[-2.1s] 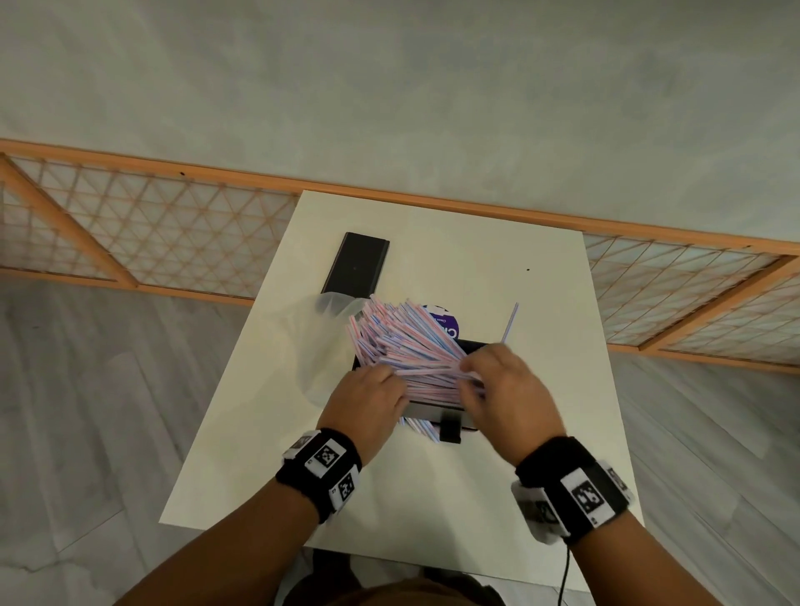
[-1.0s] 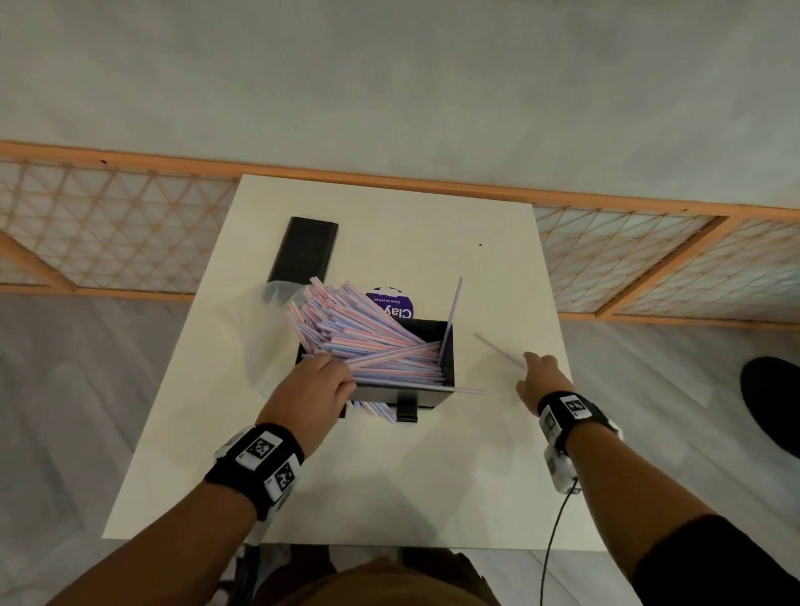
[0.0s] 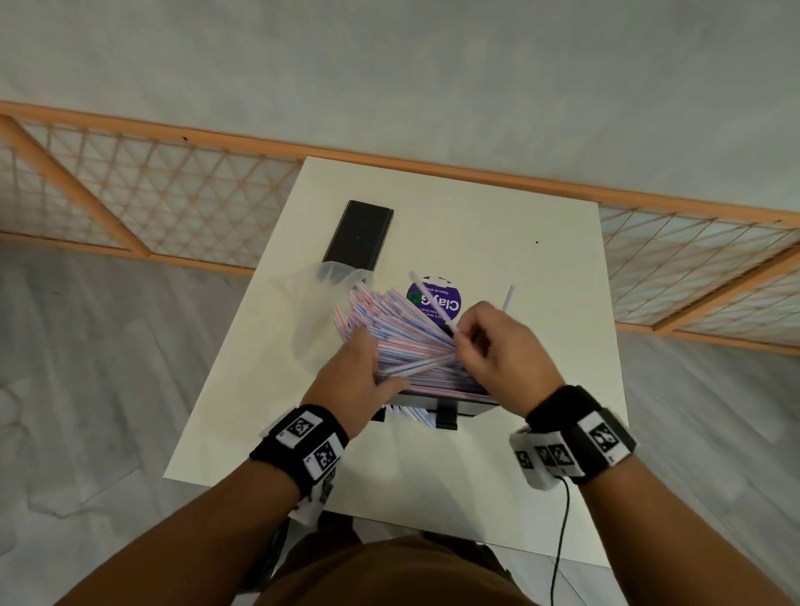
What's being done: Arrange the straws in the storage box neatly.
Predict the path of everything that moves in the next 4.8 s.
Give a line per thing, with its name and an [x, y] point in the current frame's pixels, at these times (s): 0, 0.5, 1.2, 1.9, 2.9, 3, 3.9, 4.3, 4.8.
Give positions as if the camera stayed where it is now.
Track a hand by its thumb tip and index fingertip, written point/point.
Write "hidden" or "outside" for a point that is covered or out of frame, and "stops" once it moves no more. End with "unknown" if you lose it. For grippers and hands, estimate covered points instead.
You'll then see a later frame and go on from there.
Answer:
pile of pink and blue striped straws: [402, 340] [404, 345] [387, 342] [387, 335] [389, 330] [393, 329] [388, 339] stops
single striped straw: [506, 304] [497, 328] hidden hidden hidden hidden hidden hidden hidden
left hand: [407, 380]/[376, 364] [384, 369]/[365, 364] [343, 365]/[359, 339] [416, 383]/[408, 349] [397, 394]/[410, 357] [395, 390]/[406, 354] [390, 388]/[398, 388] [397, 384]/[400, 385] [399, 378]/[402, 381]
right hand: [459, 338]/[465, 338] [493, 325]/[506, 312] [415, 362]/[414, 339] [418, 376]/[419, 362] [392, 408]/[392, 373] [392, 402]/[400, 373] [424, 371]/[424, 363] [412, 364]/[417, 361] [427, 355]/[425, 342]

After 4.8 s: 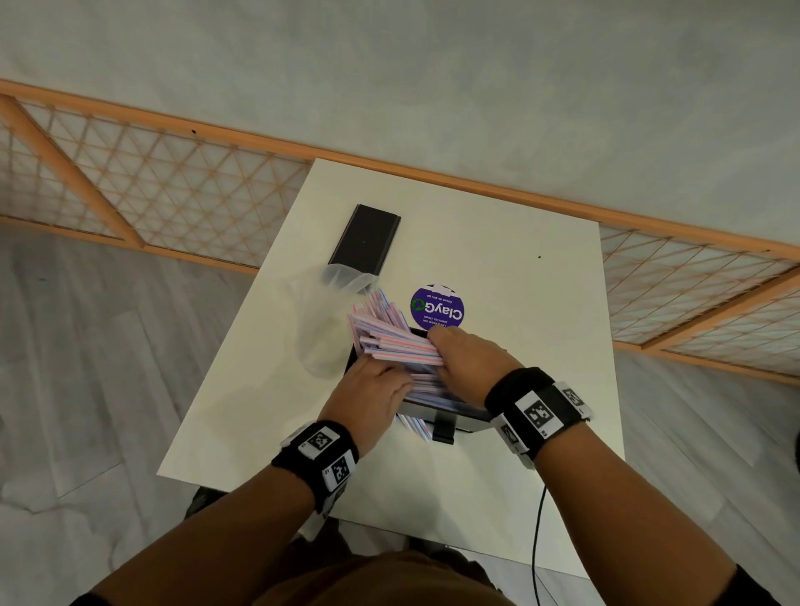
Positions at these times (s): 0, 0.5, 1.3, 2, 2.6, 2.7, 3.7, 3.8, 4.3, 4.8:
pile of pink and blue striped straws: [400, 344] [401, 348] [400, 353] [399, 364] [399, 364] [399, 364] [396, 349] [394, 344] [410, 343] [413, 347]
black storage box: [435, 390] [434, 392] [433, 390] [429, 388] [425, 389] [419, 392] [417, 383] [426, 381] stops
small bunch of striped straws: hidden hidden hidden [390, 418] [355, 419] [350, 426] [358, 447] [384, 422] [411, 356] hidden
left hand: [407, 384]/[409, 387] [392, 385]/[386, 386] [365, 371]/[363, 360] [372, 411]/[352, 434] [353, 420]/[340, 442] [346, 431]/[334, 448] [318, 479]/[304, 488] [345, 451]/[333, 459] [392, 365]/[406, 351] [396, 370]/[395, 363]
right hand: [435, 363]/[433, 350] [425, 361]/[422, 357] [427, 373]/[425, 362] [435, 415]/[441, 415] [437, 413]/[442, 415] [433, 415]/[436, 417] [429, 403]/[436, 377] [417, 409]/[419, 371] [428, 383]/[416, 363] [452, 383]/[450, 374]

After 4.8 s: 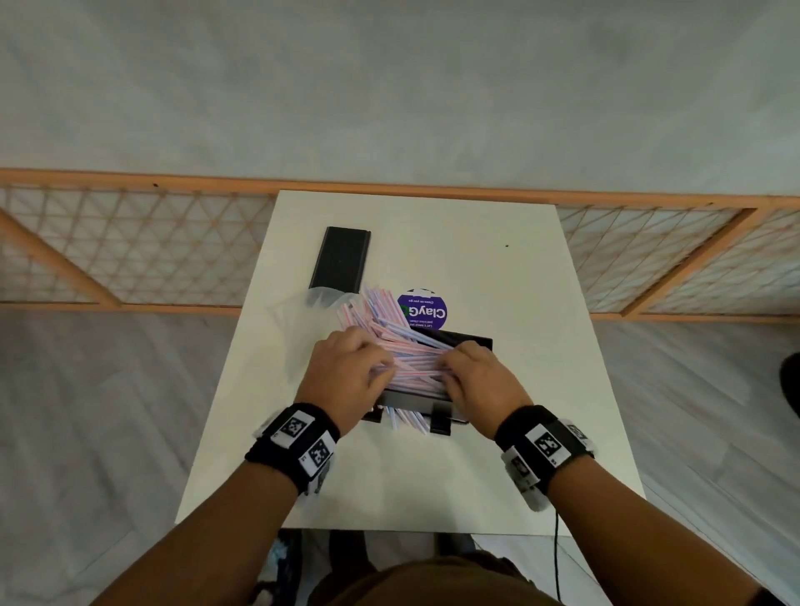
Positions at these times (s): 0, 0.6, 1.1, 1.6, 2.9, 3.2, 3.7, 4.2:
pile of pink and blue striped straws: [402, 347] [398, 346] [389, 338] [389, 341] [378, 344] [393, 345] [415, 358] [408, 357]
single striped straw: hidden hidden hidden hidden [466, 337] [466, 337] [488, 342] [441, 320]
left hand: [392, 373]/[389, 366] [336, 394]/[337, 389] [391, 352]/[362, 319] [417, 378]/[406, 346] [392, 381]/[342, 332] [390, 386]/[320, 327] [417, 396]/[375, 327] [397, 376]/[382, 344]
right hand: [446, 375]/[443, 367] [432, 398]/[431, 379] [408, 362]/[419, 365] [372, 314]/[381, 325] [343, 329]/[349, 329] [361, 363]/[362, 342] [503, 334]/[530, 334] [433, 298]/[437, 311]

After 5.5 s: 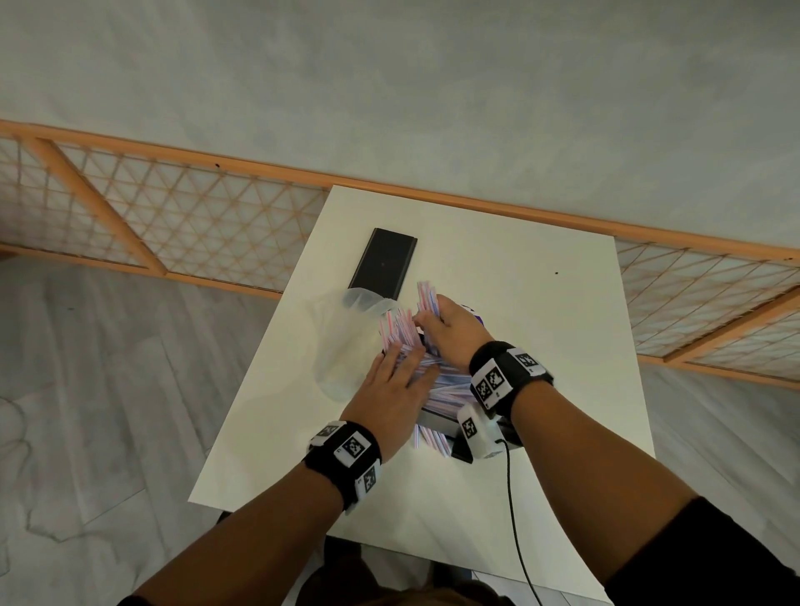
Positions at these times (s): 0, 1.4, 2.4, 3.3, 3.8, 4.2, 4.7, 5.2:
pile of pink and blue striped straws: [431, 362] [431, 375] [434, 372] [438, 377] [437, 385] [434, 385] [444, 380] [461, 388]
small bunch of striped straws: hidden hidden hidden hidden [386, 329] [386, 336] [396, 327] [421, 286]
left hand: [417, 400]/[432, 364] [402, 393]/[401, 373] [423, 391]/[425, 349] [475, 419]/[451, 351] [474, 424]/[448, 374] [474, 423]/[453, 373] [472, 424]/[445, 380] [469, 418]/[452, 369]
right hand: [419, 311]/[420, 320] [460, 376]/[460, 362] [456, 377]/[448, 356] [412, 316]/[411, 317] [369, 355]/[385, 321] [380, 326]/[383, 324] [390, 294]/[386, 296] [456, 240]/[450, 231]

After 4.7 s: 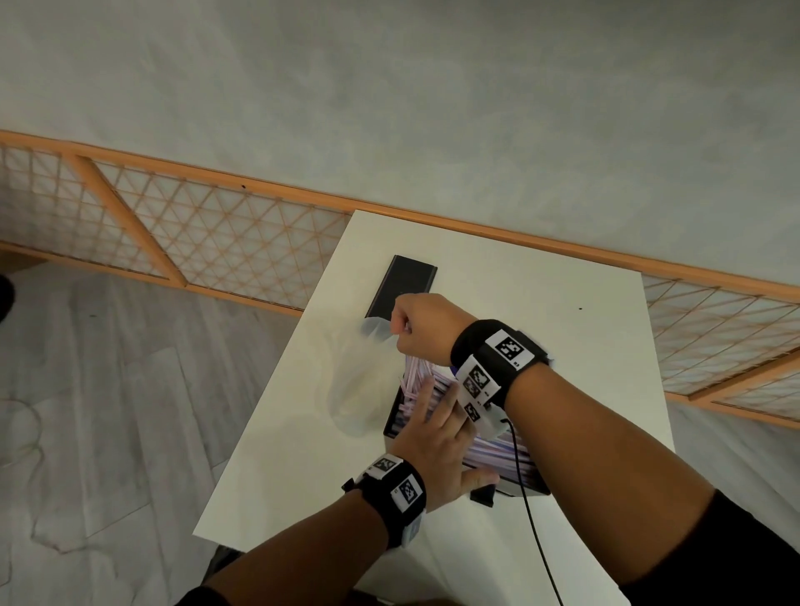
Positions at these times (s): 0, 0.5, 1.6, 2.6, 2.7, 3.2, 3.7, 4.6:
pile of pink and blue striped straws: [462, 425] [482, 435] [467, 422] [465, 422] [462, 422] [458, 423] [455, 422] [451, 425]
small bunch of striped straws: [416, 369] [446, 331] [466, 379] hidden hidden hidden hidden hidden
small bunch of striped straws: hidden hidden hidden [419, 352] [419, 352] [414, 357] [401, 360] [400, 382]
left hand: [493, 476]/[463, 423] [489, 470]/[471, 412] [451, 456]/[428, 417] [457, 407]/[442, 378] [424, 380]/[382, 351] [435, 365]/[411, 379] [416, 360]/[401, 359] [382, 316]/[375, 318]
right hand: [411, 334]/[407, 335] [484, 285]/[478, 277] [514, 415]/[515, 413] [474, 443]/[480, 394] [464, 451]/[464, 406] [483, 440]/[484, 402] [481, 438]/[484, 402] [482, 446]/[481, 424]

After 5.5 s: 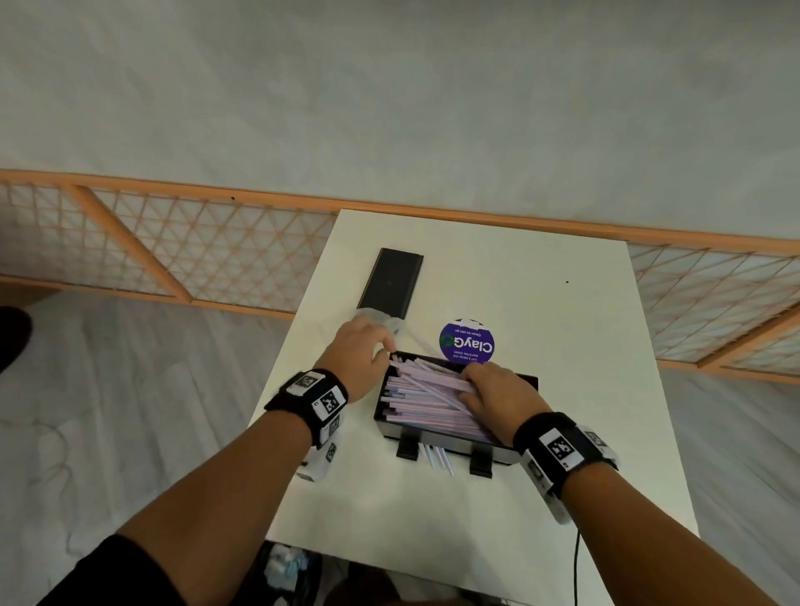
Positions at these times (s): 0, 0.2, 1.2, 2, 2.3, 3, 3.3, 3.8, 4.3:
pile of pink and blue striped straws: [435, 399] [436, 397] [439, 401] [440, 400] [436, 403] [450, 405] [461, 405] [463, 404] [468, 405]
small bunch of striped straws: hidden hidden hidden [399, 373] [392, 356] [437, 354] [449, 395] hidden hidden
single striped straw: hidden hidden hidden hidden [448, 458] [448, 458] [448, 458] [450, 458] [456, 472]
left hand: [383, 352]/[390, 353] [385, 360]/[392, 364] [396, 377]/[396, 373] [384, 368]/[393, 368] [358, 333]/[364, 338] [376, 316]/[371, 327] [398, 370]/[395, 375] [415, 395]/[414, 369] [448, 416]/[441, 398]
right hand: [459, 393]/[464, 385] [463, 399]/[462, 385] [465, 406]/[457, 388] [468, 402]/[460, 386] [466, 404]/[458, 388] [525, 413]/[513, 405] [477, 506]/[467, 507] [443, 459]/[442, 462] [463, 469]/[459, 472]

